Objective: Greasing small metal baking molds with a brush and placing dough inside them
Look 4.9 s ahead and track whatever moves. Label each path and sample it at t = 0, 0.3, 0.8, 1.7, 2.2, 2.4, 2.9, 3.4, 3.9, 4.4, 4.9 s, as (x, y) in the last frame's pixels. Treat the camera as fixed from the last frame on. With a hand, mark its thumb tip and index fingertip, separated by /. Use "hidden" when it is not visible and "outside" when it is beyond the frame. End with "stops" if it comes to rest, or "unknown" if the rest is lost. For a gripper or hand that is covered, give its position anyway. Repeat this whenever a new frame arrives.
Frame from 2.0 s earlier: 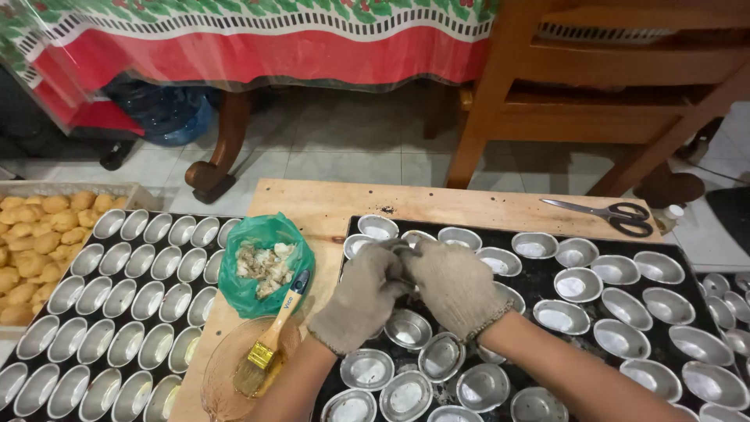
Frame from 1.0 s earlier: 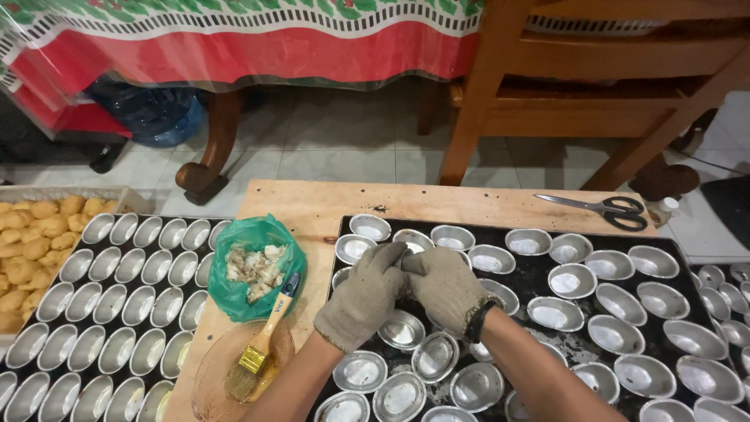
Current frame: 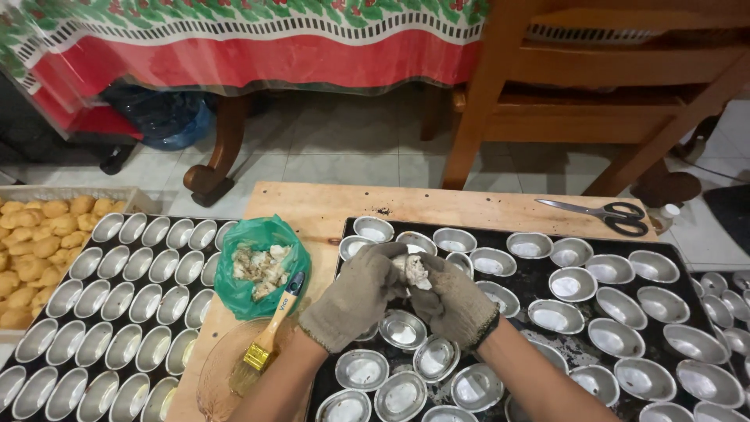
crumpled white wiping wad: (417, 272) (432, 258) (444, 260) (487, 225) (460, 232) (444, 238) (418, 257) (420, 256) (422, 254) (425, 253) (462, 229)
small oval metal mold: (401, 267) (392, 267) (393, 271) (410, 299) stops
small oval metal mold: (416, 244) (416, 244) (416, 244) (416, 244) (417, 244) (417, 242) (404, 249) (401, 236) (415, 236) (406, 237) (398, 238)
left hand: (403, 296)/(391, 283) (402, 289)/(401, 271) (389, 296)/(381, 272) (417, 254)/(406, 244) (413, 258)/(412, 234) (413, 262)/(404, 249) (423, 271)/(414, 252) (429, 264)/(420, 214) (413, 257)/(418, 212) (404, 247)/(419, 225) (414, 260)/(396, 215)
right hand: (413, 269)/(408, 256) (441, 252)/(435, 245) (453, 253)/(437, 251) (494, 223)/(492, 207) (464, 227)/(461, 220) (451, 234)/(446, 227) (423, 264)/(409, 251) (418, 247)/(413, 239) (411, 238)/(422, 244) (413, 250)/(411, 253) (468, 225)/(459, 217)

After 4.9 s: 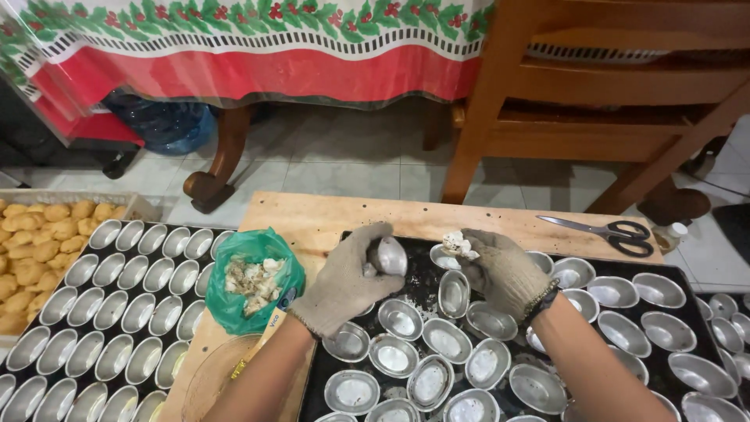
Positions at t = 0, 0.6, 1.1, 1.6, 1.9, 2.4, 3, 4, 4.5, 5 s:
crumpled white wiping wad: (458, 246) (438, 244) (501, 233) (519, 236) (482, 270) (438, 262) hidden (503, 250) (501, 259) (474, 253)
small oval metal mold: (390, 256) (387, 266) (409, 284) (391, 279) (381, 276) stops
small oval metal mold: (454, 293) (454, 293) (454, 293) (450, 290) (445, 264) (438, 263) hidden (422, 262) (453, 295) (402, 280)
left hand: (406, 280)/(390, 231) (400, 284)/(381, 267) (427, 273)/(409, 269) (453, 274)/(447, 265) (433, 249)/(425, 254) (475, 287)/(452, 238) (452, 274)/(468, 242) (436, 279)/(429, 232) (472, 324)/(449, 304) (396, 255)/(392, 260)
right hand: (464, 243)/(455, 233) (450, 246)/(432, 238) (504, 234)/(495, 218) (521, 230)/(512, 223) (496, 268)/(477, 251) (453, 269)/(440, 262) (475, 271)/(469, 268) (504, 250)/(494, 242) (508, 267)/(491, 271) (476, 253)/(474, 252)

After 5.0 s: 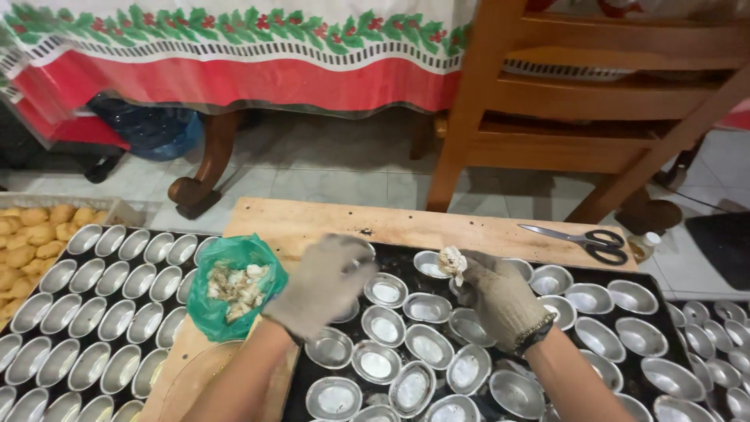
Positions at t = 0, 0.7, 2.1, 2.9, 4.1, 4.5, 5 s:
crumpled white wiping wad: (452, 264) (384, 242) hidden (362, 237) (401, 244) (390, 251) (374, 261)
small oval metal mold: (427, 308) (427, 308) (427, 308) (427, 308) (427, 308) (378, 287) (358, 263)
small oval metal mold: (361, 251) (349, 239) (345, 234) (349, 237) (355, 248) (355, 257) (355, 257)
left hand: (375, 265)/(372, 270) (341, 225)/(333, 233) (357, 251)/(365, 227) (358, 258)/(373, 225) (353, 266)/(355, 242) (337, 260)/(334, 252) (374, 285)/(380, 238)
right hand: (454, 264)/(452, 263) (386, 241)/(389, 233) (368, 238)/(377, 249) (365, 249)/(363, 235) (413, 255)/(398, 243) (395, 288)/(399, 291) (381, 269)/(372, 252)

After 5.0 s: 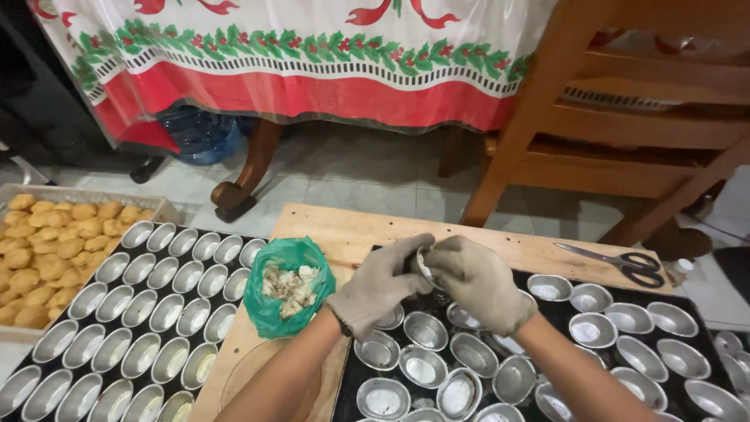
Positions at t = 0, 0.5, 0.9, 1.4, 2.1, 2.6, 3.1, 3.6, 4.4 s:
crumpled white wiping wad: (424, 265) (434, 268) (442, 270) (451, 272) (427, 295) (403, 280) (395, 265) hidden hidden
small oval metal mold: (422, 263) (423, 276) (426, 272) (429, 268) (424, 297) (417, 300) (417, 300) hidden hidden
small oval metal mold: hidden (377, 275) (377, 275) hidden hidden hidden (375, 257) (388, 265) hidden
left hand: (432, 286)/(435, 243) (454, 286)/(461, 258) (440, 305)/(452, 265) (428, 284)/(436, 247) (379, 289)/(389, 272) (374, 274)/(372, 271) (380, 274)/(383, 244) (392, 288)/(403, 231) (392, 282)/(404, 255)
right hand: (432, 273)/(422, 257) (439, 276)/(444, 284) (434, 304)/(452, 302) (457, 269)/(449, 266) (442, 297)/(448, 300) (407, 283)/(398, 274) (396, 273)/(390, 263) (402, 276)/(406, 282) (396, 271)/(398, 268)

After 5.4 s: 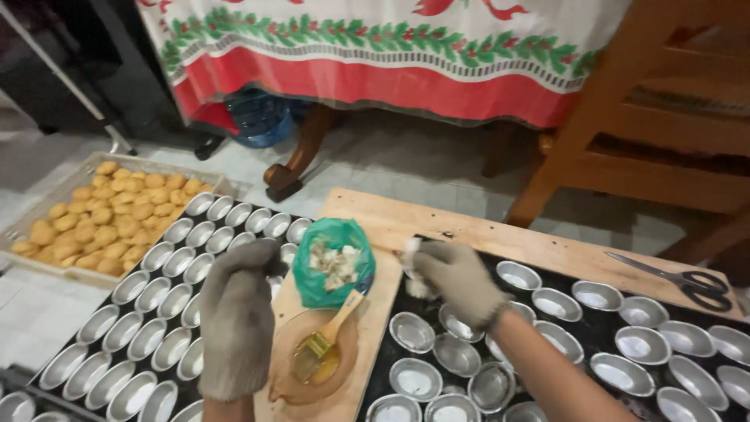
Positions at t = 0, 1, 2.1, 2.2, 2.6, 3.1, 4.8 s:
green plastic bag of wads: (334, 264) (306, 243) (328, 262) (329, 260) (323, 262) (326, 262) (335, 258)
left hand: (254, 275)/(268, 251) (331, 266)/(336, 249) (293, 227)/(303, 234) (288, 225)/(302, 235) (305, 259)/(296, 269) (313, 283)/(302, 282) (473, 322)/(460, 277)
right hand: (412, 257)/(412, 277) (306, 238)/(340, 239) (326, 243)/(336, 242) (335, 240)/(339, 241) (303, 259)/(315, 255) (326, 273)/(333, 269) outside

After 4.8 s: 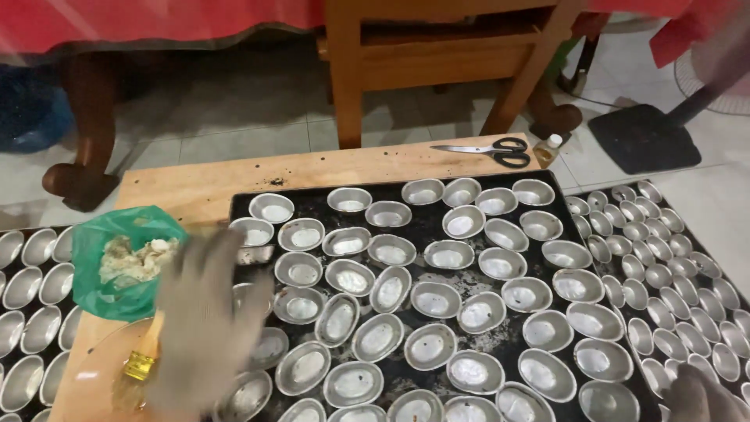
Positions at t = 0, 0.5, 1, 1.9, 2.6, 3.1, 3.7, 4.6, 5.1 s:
wooden-handled pastry brush: (148, 346) (148, 346) (148, 346) (153, 344) (149, 370) (145, 342) (293, 332) (351, 387) outside
left hand: (264, 287)/(242, 242) (230, 300)/(212, 278) unknown
right hand: (683, 382)/(671, 376) (675, 385)/(680, 367) (624, 355)/(609, 341) (139, 298)/(150, 299) (50, 419)/(91, 395) (54, 374)/(89, 359) (265, 358)/(254, 347) (295, 411)/(310, 407) outside

